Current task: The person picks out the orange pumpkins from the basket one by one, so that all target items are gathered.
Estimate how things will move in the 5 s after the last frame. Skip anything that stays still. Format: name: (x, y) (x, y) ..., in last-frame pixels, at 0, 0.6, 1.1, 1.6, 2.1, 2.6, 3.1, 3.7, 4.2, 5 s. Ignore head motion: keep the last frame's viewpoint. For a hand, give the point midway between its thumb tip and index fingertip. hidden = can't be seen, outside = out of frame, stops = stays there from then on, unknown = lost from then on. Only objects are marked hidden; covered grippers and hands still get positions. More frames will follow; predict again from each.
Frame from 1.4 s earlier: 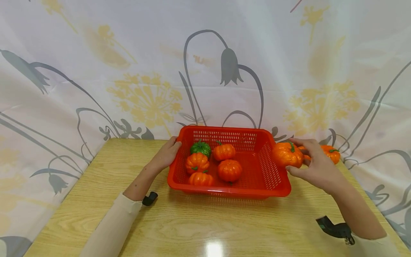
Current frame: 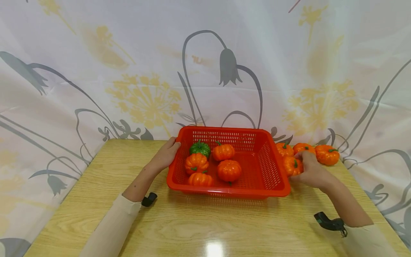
right hand: (293, 169) (292, 173) (291, 172) (291, 172) (295, 164) (281, 156) (260, 158) (243, 164) (235, 162) (230, 164)

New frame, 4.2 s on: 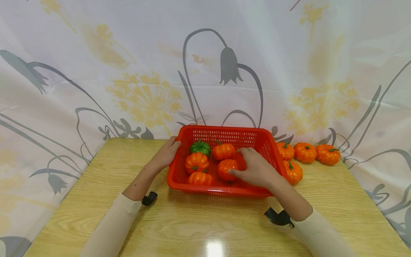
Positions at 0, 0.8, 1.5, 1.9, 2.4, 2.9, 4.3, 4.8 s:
orange pumpkin: (229, 170) (228, 169) (228, 169) (228, 171) (231, 171) (234, 172) (254, 166) (262, 164)
right hand: (235, 162) (230, 164) (230, 168) (230, 169) (231, 169) (234, 168) (251, 163) (258, 161)

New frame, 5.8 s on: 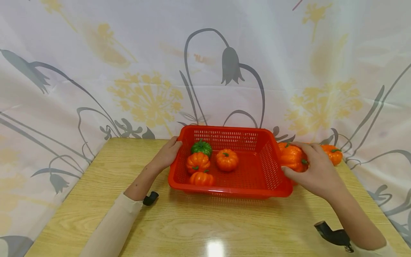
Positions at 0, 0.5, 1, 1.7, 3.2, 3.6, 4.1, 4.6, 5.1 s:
orange pumpkin: (293, 159) (305, 156) (312, 158) (314, 164) (313, 169) (318, 171) stops
right hand: (287, 157) (301, 155) (308, 157) (316, 164) (314, 165) (309, 157) (281, 152) (262, 151) (253, 146)

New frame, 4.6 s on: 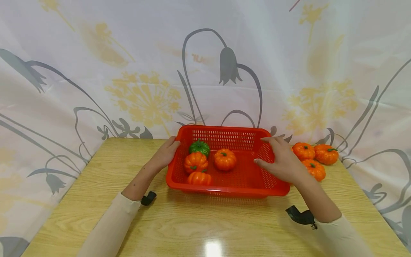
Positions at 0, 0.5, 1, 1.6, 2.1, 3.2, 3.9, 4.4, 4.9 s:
orange pumpkin: (225, 159) (225, 159) (225, 159) (225, 159) (225, 159) (225, 154) (243, 148) (259, 150) (281, 153)
right hand: (260, 150) (250, 146) (244, 142) (228, 147) (223, 155) (225, 153) (241, 147) (256, 149) (277, 150)

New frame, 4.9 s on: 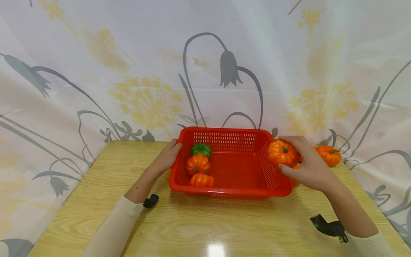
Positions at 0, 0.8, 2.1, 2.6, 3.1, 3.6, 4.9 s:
orange pumpkin: (283, 154) (318, 156) (344, 168) (343, 174) stops
right hand: (278, 152) (316, 152) (343, 164) (343, 169) (342, 169) (342, 168) (290, 150)

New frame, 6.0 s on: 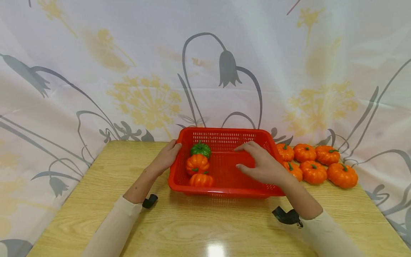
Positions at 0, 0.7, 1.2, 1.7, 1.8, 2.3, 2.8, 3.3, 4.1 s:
orange pumpkin: (202, 181) (202, 181) (202, 181) (199, 180) (199, 180) (201, 180) (205, 178) (212, 175) (225, 170)
right hand: (237, 159) (216, 165) (206, 170) (203, 176) (203, 176) (204, 176) (208, 175) (213, 173) (225, 170)

